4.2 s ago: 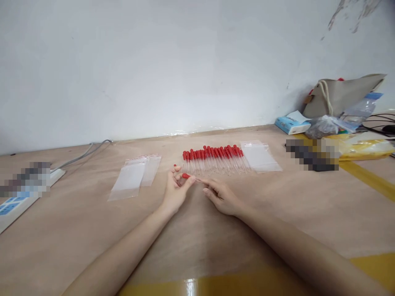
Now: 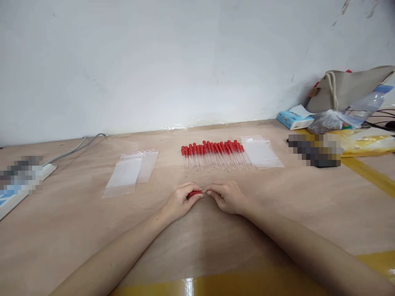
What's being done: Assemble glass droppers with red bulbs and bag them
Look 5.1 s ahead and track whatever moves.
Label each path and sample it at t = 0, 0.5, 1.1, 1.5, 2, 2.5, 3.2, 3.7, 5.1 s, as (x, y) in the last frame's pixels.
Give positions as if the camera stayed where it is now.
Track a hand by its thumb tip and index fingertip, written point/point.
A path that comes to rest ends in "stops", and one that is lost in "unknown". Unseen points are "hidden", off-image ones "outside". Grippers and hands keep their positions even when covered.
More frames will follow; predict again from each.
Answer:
red rubber bulb: (196, 193) (177, 165) (183, 148) stops
glass dropper tube: (207, 192) (185, 184) (185, 164) stops
clear zip bag: (262, 153) (262, 153) (262, 153) (262, 153) (258, 151) (191, 186) (189, 194) (188, 199) hidden
left hand: (202, 193)/(203, 191) (183, 169)/(177, 165) (189, 149)/(185, 146) (178, 180)/(177, 169) (180, 182)/(178, 171) (189, 183)/(191, 174) unknown
right hand: (209, 191)/(204, 192) (210, 188)/(204, 181) (209, 190)/(203, 185) (222, 168)/(218, 167) (259, 149)/(259, 151) (200, 183)/(194, 190) (224, 155)/(223, 150) (224, 154)/(224, 147) (238, 176)/(245, 167)

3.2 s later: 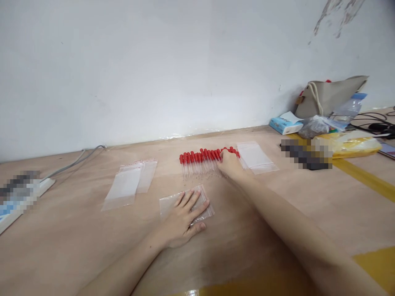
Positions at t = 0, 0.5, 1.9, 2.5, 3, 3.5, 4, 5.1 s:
clear zip bag: (189, 202) (188, 207) hidden (199, 209) (197, 209) (203, 209) (208, 206) (206, 200)
glass dropper with red bulb: hidden hidden (235, 185) (215, 208) (208, 210) (213, 208) (209, 209) (208, 205)
right hand: (221, 162)/(220, 157) (222, 160)/(221, 154) (236, 182)/(242, 173) (226, 206)/(223, 201) (221, 209)/(222, 206) (226, 205)/(228, 202) (230, 199)/(225, 201) (222, 158)/(222, 149)

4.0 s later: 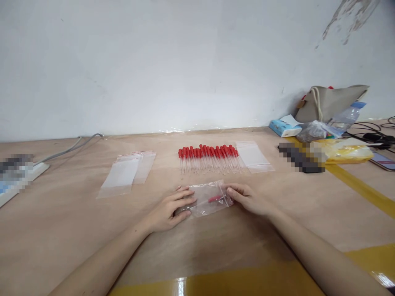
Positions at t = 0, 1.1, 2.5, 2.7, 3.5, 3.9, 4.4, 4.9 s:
glass dropper with red bulb: hidden (222, 155) (203, 196) stops
glass dropper with red bulb: hidden hidden hidden hidden (239, 163) (229, 178) (215, 186) (202, 192)
right hand: (225, 195)/(221, 196) (221, 156)/(221, 146) (226, 180)/(224, 181) (226, 164)/(225, 162) (235, 163)/(246, 149) (230, 175)/(238, 167) (226, 182)/(225, 179) unknown

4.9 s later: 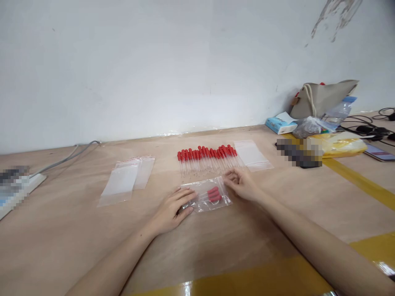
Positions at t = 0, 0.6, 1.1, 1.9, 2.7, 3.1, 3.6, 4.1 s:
glass dropper with red bulb: hidden (232, 156) (240, 168) (202, 190) stops
glass dropper with red bulb: hidden hidden hidden hidden hidden (231, 156) (239, 172) (232, 181)

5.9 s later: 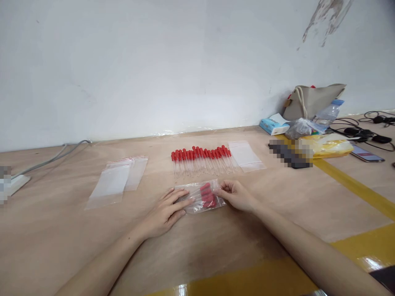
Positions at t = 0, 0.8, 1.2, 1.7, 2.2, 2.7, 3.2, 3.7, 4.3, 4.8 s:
clear zip bag: (199, 197) (181, 219) (172, 210) (154, 171) (156, 168) stops
clear zip bag: (246, 155) (246, 155) (246, 155) (245, 155) (244, 155) (194, 193) (195, 205) (195, 207) (197, 204) (197, 203)
glass dropper with red bulb: hidden hidden hidden hidden hidden hidden hidden hidden (231, 175) (214, 194)
left hand: (183, 210)/(195, 200) (192, 210)/(197, 199) (169, 232)/(182, 215) (147, 187)/(160, 177) (152, 181)/(164, 169) (164, 199)/(165, 192) (191, 215)/(201, 207) (191, 215)/(202, 211) (191, 217)/(202, 206) (190, 216)/(198, 194)
right hand: (214, 191)/(221, 195) (212, 205)/(215, 207) (232, 178)/(231, 181) (243, 164)/(244, 164) (248, 158)/(247, 160) (213, 201)/(209, 202) (222, 162)/(219, 161) unknown

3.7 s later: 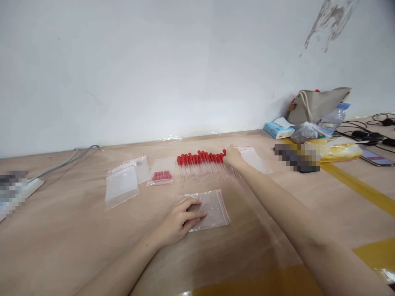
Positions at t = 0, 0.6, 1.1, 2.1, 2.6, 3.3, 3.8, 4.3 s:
clear zip bag: (204, 210) (206, 208) (206, 207) (209, 207) (210, 208) stops
glass dropper with red bulb: hidden (238, 179) (221, 198) (209, 207) stops
glass dropper with red bulb: hidden hidden hidden hidden hidden (232, 156) (241, 184) (215, 203)
left hand: (198, 218)/(209, 214) (198, 221)/(209, 210) (198, 220)/(205, 198) (204, 218)/(213, 199) (198, 214)/(206, 208) (198, 213)/(208, 207) (199, 212)/(209, 207) (199, 213)/(206, 198)

